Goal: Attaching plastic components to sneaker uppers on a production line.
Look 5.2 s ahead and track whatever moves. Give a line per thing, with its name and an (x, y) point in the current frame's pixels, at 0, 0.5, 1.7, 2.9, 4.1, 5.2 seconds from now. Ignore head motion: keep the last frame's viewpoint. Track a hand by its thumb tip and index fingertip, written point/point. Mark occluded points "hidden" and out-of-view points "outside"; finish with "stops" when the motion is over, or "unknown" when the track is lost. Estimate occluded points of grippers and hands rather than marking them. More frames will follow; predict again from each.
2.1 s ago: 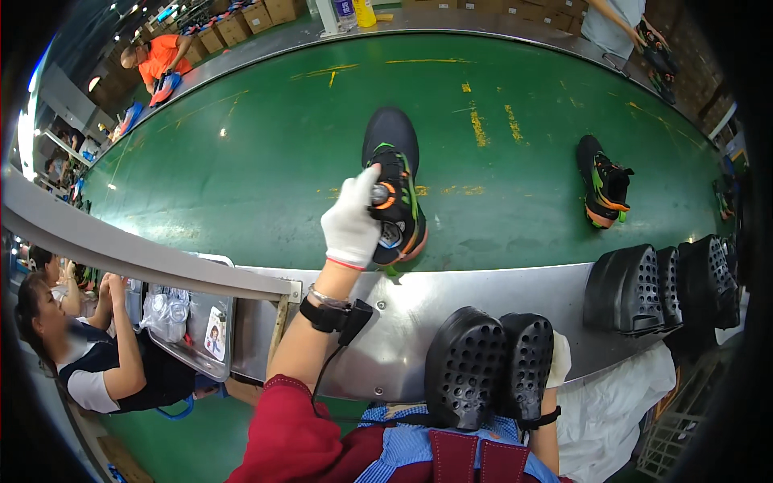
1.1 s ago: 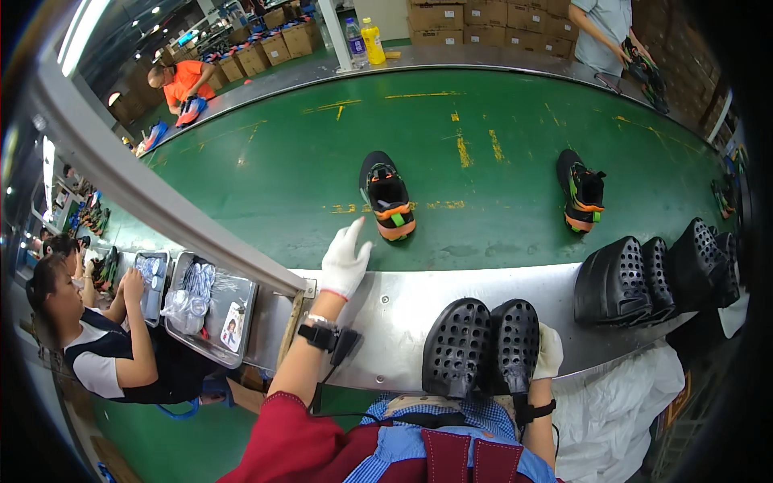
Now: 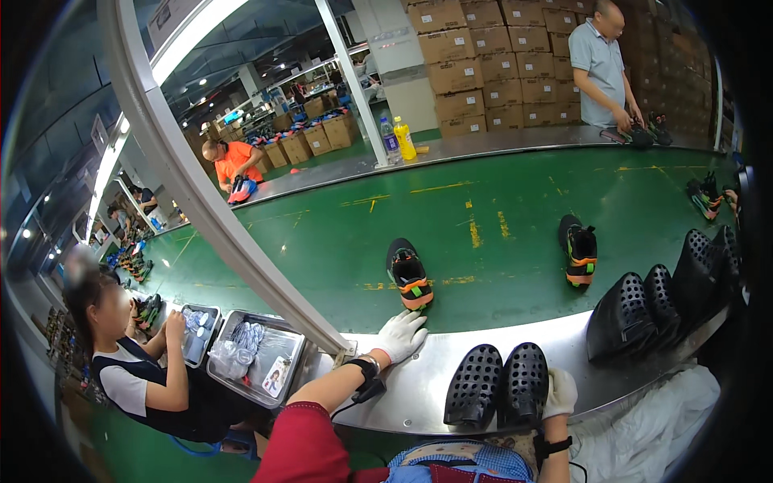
black sneaker with orange and green accents: (408, 274) (408, 274) (417, 261) (500, 245) stops
left hand: (424, 331)/(422, 318) (419, 329)/(418, 319) (431, 284)/(416, 271) (413, 336)/(422, 321) (408, 332)/(416, 321) (408, 329)/(415, 319)

